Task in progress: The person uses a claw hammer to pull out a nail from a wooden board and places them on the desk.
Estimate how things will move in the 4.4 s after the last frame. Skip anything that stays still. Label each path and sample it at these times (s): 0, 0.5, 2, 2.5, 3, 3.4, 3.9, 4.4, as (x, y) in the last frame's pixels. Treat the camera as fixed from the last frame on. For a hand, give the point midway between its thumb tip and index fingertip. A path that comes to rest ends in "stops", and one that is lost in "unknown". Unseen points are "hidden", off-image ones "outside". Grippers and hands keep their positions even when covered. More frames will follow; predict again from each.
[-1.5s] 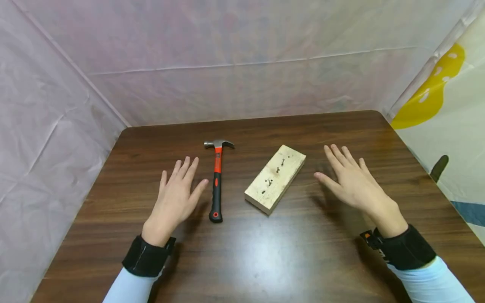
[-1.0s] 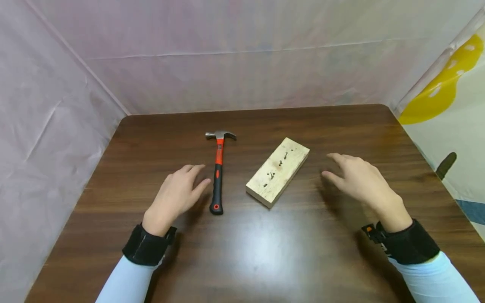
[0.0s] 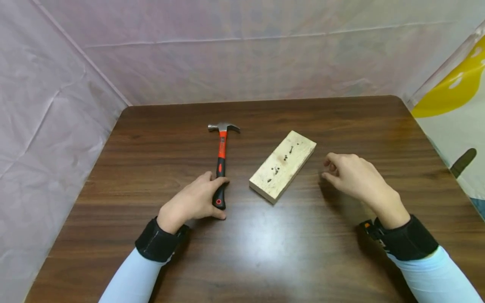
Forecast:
red and black claw hammer: (221, 162) (222, 161) (225, 152) (222, 148) (220, 143) (220, 135) (215, 131) (213, 133)
left hand: (227, 198) (226, 191) (220, 163) (221, 153) (219, 147) (220, 137) (211, 123) (208, 118)
right hand: (320, 172) (318, 171) (314, 169) (314, 169) (314, 168) (313, 167) stops

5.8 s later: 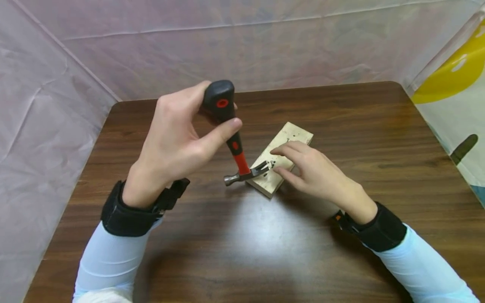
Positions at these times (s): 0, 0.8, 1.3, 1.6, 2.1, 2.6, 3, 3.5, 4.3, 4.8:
red and black claw hammer: (234, 141) (257, 151) (260, 149) (260, 148) (259, 145) (264, 139) (263, 141) (259, 136) (251, 132) (256, 132)
left hand: (234, 117) (260, 128) (264, 126) (265, 125) (260, 131) (261, 163) (265, 161) (263, 156) (254, 151) (256, 149)
right hand: (271, 162) (258, 179) (259, 179) (259, 179) (259, 179) (258, 174) (259, 177) (258, 173) (293, 145) (297, 151)

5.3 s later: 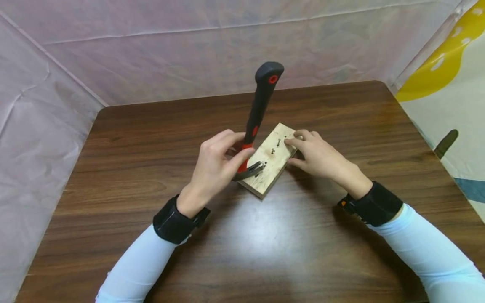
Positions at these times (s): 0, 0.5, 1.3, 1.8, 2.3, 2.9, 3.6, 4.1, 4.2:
red and black claw hammer: (253, 128) (259, 128) (253, 129) (243, 131) (240, 131) (229, 134) (214, 138) (208, 138) (207, 139)
left hand: (252, 145) (257, 145) (254, 145) (249, 146) (247, 147) (240, 148) (233, 151) (229, 151) (228, 151)

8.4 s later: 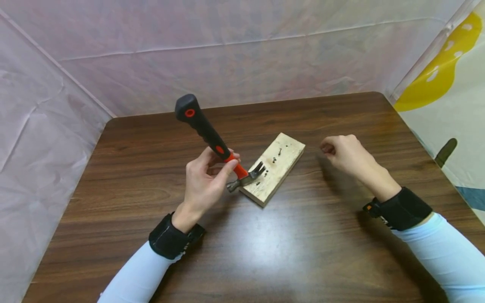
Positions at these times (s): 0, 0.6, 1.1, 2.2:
small metal nail: (323, 151) (335, 154) hidden hidden
right hand: (320, 151) (336, 153) (339, 152) (323, 146)

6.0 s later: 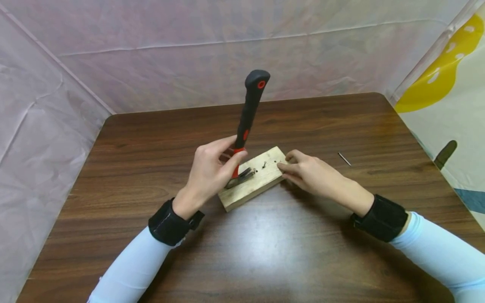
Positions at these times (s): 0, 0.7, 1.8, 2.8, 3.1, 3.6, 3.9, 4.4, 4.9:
red and black claw hammer: (243, 132) (251, 133) (252, 131) (242, 134) (240, 134) (233, 136) (230, 137) (226, 137) (216, 142)
left hand: (244, 147) (251, 147) (253, 147) (245, 148) (243, 149) (240, 152) (238, 152) (236, 151) (231, 153)

